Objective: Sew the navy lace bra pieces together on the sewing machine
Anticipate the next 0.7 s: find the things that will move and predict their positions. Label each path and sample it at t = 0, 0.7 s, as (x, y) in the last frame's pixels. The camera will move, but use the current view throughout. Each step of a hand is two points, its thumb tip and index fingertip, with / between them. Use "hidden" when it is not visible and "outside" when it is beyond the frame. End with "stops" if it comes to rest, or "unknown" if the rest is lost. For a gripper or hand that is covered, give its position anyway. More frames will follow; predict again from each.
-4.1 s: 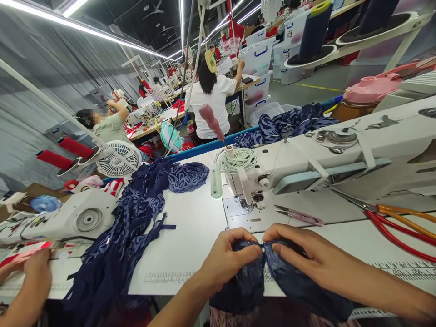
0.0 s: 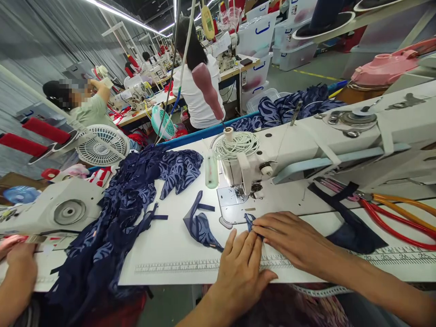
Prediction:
navy lace bra piece with straps: (262, 236) (263, 248)
left hand: (277, 271)/(263, 237) (264, 274)/(262, 253)
right hand: (269, 234)/(254, 229) (266, 243)/(246, 233)

